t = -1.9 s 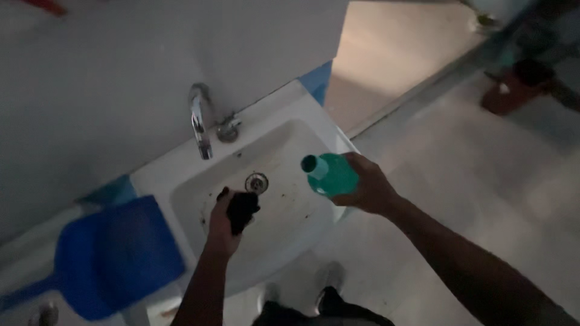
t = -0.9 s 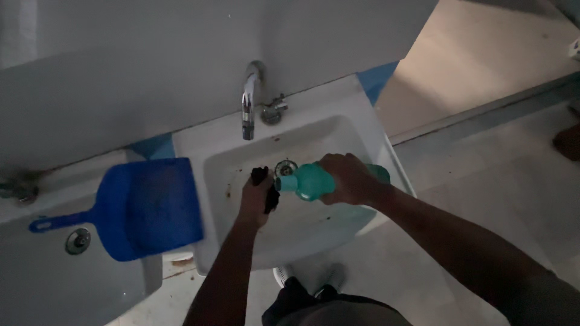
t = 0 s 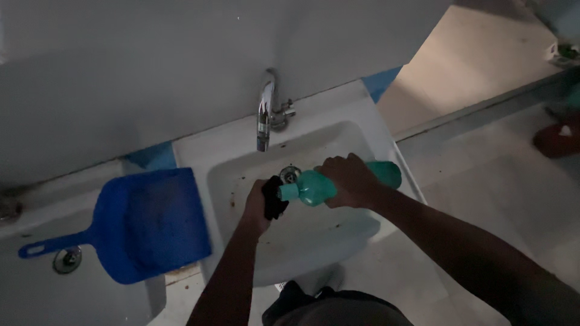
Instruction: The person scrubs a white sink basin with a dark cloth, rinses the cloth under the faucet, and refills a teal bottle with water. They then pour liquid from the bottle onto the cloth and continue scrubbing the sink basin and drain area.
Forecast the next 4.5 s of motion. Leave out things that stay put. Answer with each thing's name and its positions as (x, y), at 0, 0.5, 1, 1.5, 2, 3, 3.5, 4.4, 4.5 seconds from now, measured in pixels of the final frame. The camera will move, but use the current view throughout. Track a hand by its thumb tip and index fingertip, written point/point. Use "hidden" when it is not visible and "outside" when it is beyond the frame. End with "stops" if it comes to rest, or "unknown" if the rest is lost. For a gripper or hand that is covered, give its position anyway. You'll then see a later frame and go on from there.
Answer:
teal plastic bottle: (337, 184) (349, 156) (378, 81) (367, 74) (362, 65) stops
dark scrubbing cloth: (274, 198) (284, 188) (291, 204) (302, 184) (311, 173) (356, 164) (360, 161) (308, 223) (338, 199)
left hand: (264, 180)/(278, 184) (271, 170)/(285, 170) (277, 189)/(287, 186) (284, 174)/(293, 167) (294, 169)/(303, 159) (275, 217)/(273, 214) (273, 241)/(269, 235) (276, 249)/(262, 229) (273, 250)/(259, 223)
right hand: (329, 207)/(318, 175) (340, 173)/(343, 139) (369, 88)/(379, 69) (353, 83)/(366, 62) (347, 156)/(355, 135) (343, 151)/(355, 162) (355, 173)/(356, 167) (307, 231)/(303, 220) (337, 214)/(330, 206)

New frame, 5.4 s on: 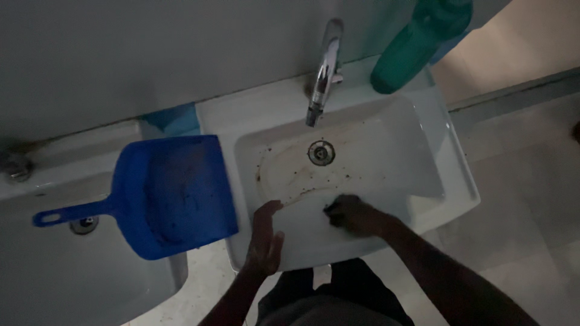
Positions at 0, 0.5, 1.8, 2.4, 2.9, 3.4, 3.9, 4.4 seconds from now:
dark scrubbing cloth: (338, 212) (296, 194) (290, 210) (319, 137) (257, 170) (332, 148) (356, 179) (402, 159)
left hand: (281, 230)/(277, 205) (277, 235)/(274, 207) (286, 237)/(282, 210) (284, 232)/(279, 224) (283, 238)/(279, 232) (281, 237)/(277, 228) (321, 180)/(314, 168) (431, 60)/(382, 14)
right hand: (332, 222)/(326, 214) (297, 206)/(291, 194) (282, 227)/(278, 216) (309, 158)/(312, 139) (258, 181)/(259, 179) (332, 141)/(324, 130) (360, 156)/(344, 164) (416, 134)/(389, 141)

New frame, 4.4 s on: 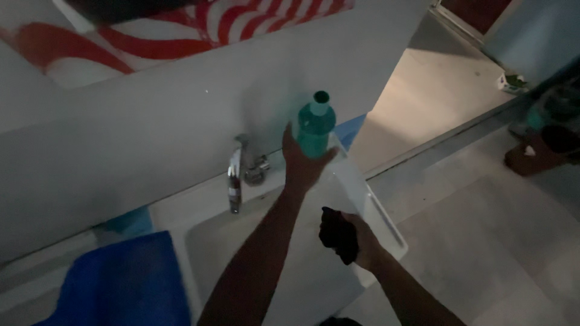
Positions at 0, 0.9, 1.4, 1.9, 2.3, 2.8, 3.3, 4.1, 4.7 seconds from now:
teal plastic bottle: (314, 129) (292, 262) (281, 292) (282, 293) (281, 294) (282, 294) (282, 294) (283, 289) (271, 288)
dark scrubbing cloth: (338, 235) (343, 240) (325, 250) (323, 252) (325, 255) (317, 266) (323, 263) (341, 242) (331, 271)
left hand: (335, 150)/(289, 123) (298, 282)/(273, 246) (294, 302)/(272, 271) (296, 306)/(272, 269) (295, 308)/(272, 267) (297, 309)/(271, 268) (294, 309)/(270, 269) (292, 305)/(271, 271) (281, 312)/(267, 273)
right hand: (343, 210)/(325, 219) (341, 223)/(329, 222) (319, 237)/(310, 230) (312, 229)/(305, 236) (311, 241)/(302, 237) (305, 246)/(300, 241) (309, 240)/(305, 248) (349, 251)/(334, 243) (324, 279)/(336, 271)

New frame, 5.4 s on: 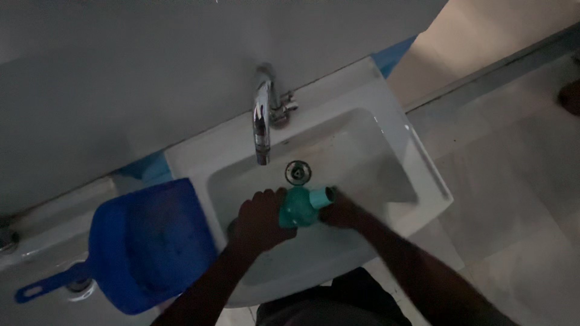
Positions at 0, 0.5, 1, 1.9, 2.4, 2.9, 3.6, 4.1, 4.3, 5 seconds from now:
teal plastic bottle: (285, 211) (284, 210) (287, 209) (285, 206) (283, 207) (285, 202) (286, 205) (282, 200) (276, 202) (243, 256)
dark scrubbing cloth: (347, 199) (342, 195) (368, 154) (287, 169) (327, 155) (341, 223) (321, 233) (309, 238) (316, 231) (291, 204)
left hand: (293, 233)/(282, 199) (293, 234)/(283, 193) (296, 231)/(286, 195) (290, 231)/(276, 194) (290, 232)/(274, 186) (293, 227)/(273, 184) (294, 225)/(276, 191) (289, 222)/(272, 193) (283, 224)/(267, 187) (268, 269)/(239, 237)
right hand: (326, 210)/(324, 200) (339, 217)/(344, 219) (368, 169)/(367, 165) (297, 172)/(293, 165) (331, 181)/(332, 163) (345, 235)/(322, 225) (296, 228)/(296, 221) (307, 249)/(303, 222) (314, 243)/(312, 237) (289, 211)/(290, 215)

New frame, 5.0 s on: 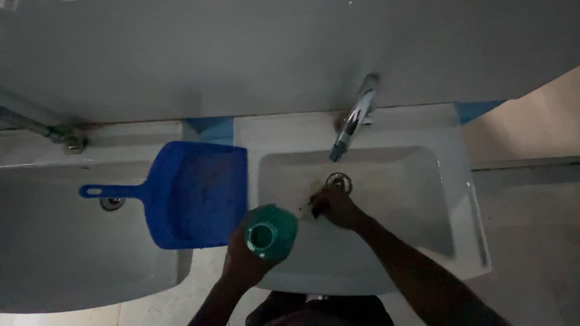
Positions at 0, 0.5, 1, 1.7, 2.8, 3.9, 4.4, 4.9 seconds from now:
teal plastic bottle: (270, 233) (276, 230) (270, 223) (274, 233) (285, 244) (296, 238) (295, 238) (298, 250)
dark scrubbing cloth: (319, 206) (312, 211) (298, 255) (302, 251) (331, 213) (339, 235) (331, 207) (326, 219)
left hand: (290, 252)/(271, 215) (290, 251)/(276, 212) (286, 243)/(274, 211) (294, 250)/(272, 222) (306, 256)/(274, 232) (314, 243)/(287, 224) (312, 249)/(283, 227) (313, 259)/(287, 235)
right hand: (315, 211)/(314, 216) (302, 227)/(309, 218) (297, 265)/(293, 254) (292, 257)/(298, 252) (327, 218)/(334, 221) (336, 239)/(344, 240) (331, 214)/(329, 201) (319, 224)/(321, 223)

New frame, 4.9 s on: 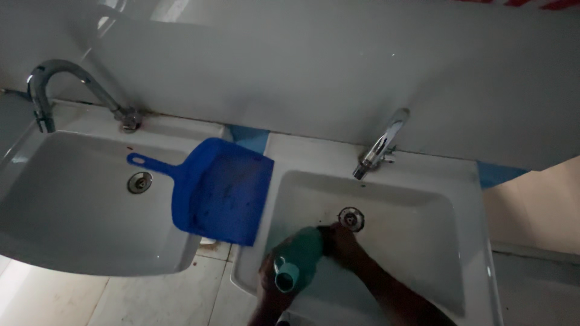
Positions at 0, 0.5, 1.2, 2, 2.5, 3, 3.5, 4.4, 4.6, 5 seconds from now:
teal plastic bottle: (296, 257) (299, 252) (295, 250) (301, 251) (300, 249) (298, 248) (294, 247) (304, 203) (307, 175) (315, 197)
dark scrubbing cloth: (327, 239) (332, 250) (333, 205) (349, 215) (351, 214) (347, 212) (364, 245) (367, 221) (373, 202) (378, 230)
left hand: (310, 269)/(289, 240) (311, 264)/(288, 232) (312, 265)/(287, 233) (312, 265)/(290, 234) (311, 264)/(290, 234) (310, 263)/(289, 232) (307, 263)/(285, 233) (321, 212)/(304, 175) (324, 179)/(306, 148) (333, 207)/(321, 169)
right hand: (320, 242)/(322, 242) (325, 253)/(330, 253) (335, 217)/(339, 200) (353, 233)/(358, 208) (357, 221)/(357, 211) (351, 226)/(355, 209) (355, 251)/(354, 246) (376, 203)/(373, 206) (382, 190)/(382, 182) (381, 218)/(373, 216)

